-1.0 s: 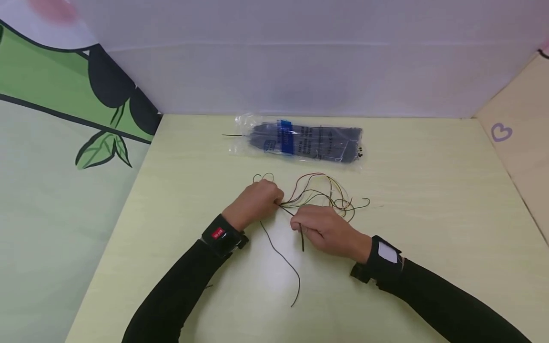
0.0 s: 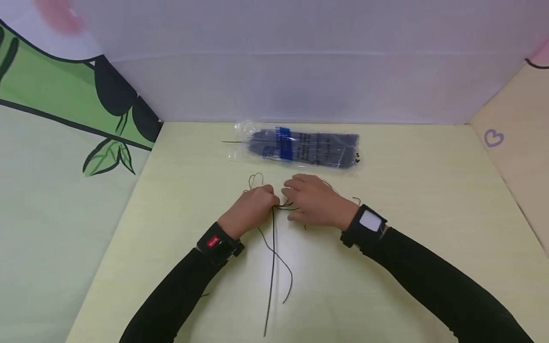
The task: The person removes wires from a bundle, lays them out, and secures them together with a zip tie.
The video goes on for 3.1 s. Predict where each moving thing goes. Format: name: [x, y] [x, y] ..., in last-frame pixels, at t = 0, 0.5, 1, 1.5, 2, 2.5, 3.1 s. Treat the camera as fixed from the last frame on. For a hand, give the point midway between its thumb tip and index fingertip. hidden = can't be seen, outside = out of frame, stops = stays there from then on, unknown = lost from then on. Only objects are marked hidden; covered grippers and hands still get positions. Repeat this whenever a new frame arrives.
bundle of thin colored wires: [287, 206] [287, 196] [294, 192] [304, 195] [309, 188] [312, 185] [312, 183]
black zip tie: [273, 267] [291, 256] [285, 249] [273, 240] [299, 231] [288, 231] [290, 206]
left hand: [265, 206] [267, 197] [259, 193] [259, 192] [260, 188] [263, 181] [261, 182]
right hand: [281, 203] [286, 202] [312, 200] [347, 202] [366, 191] [371, 184] [373, 185]

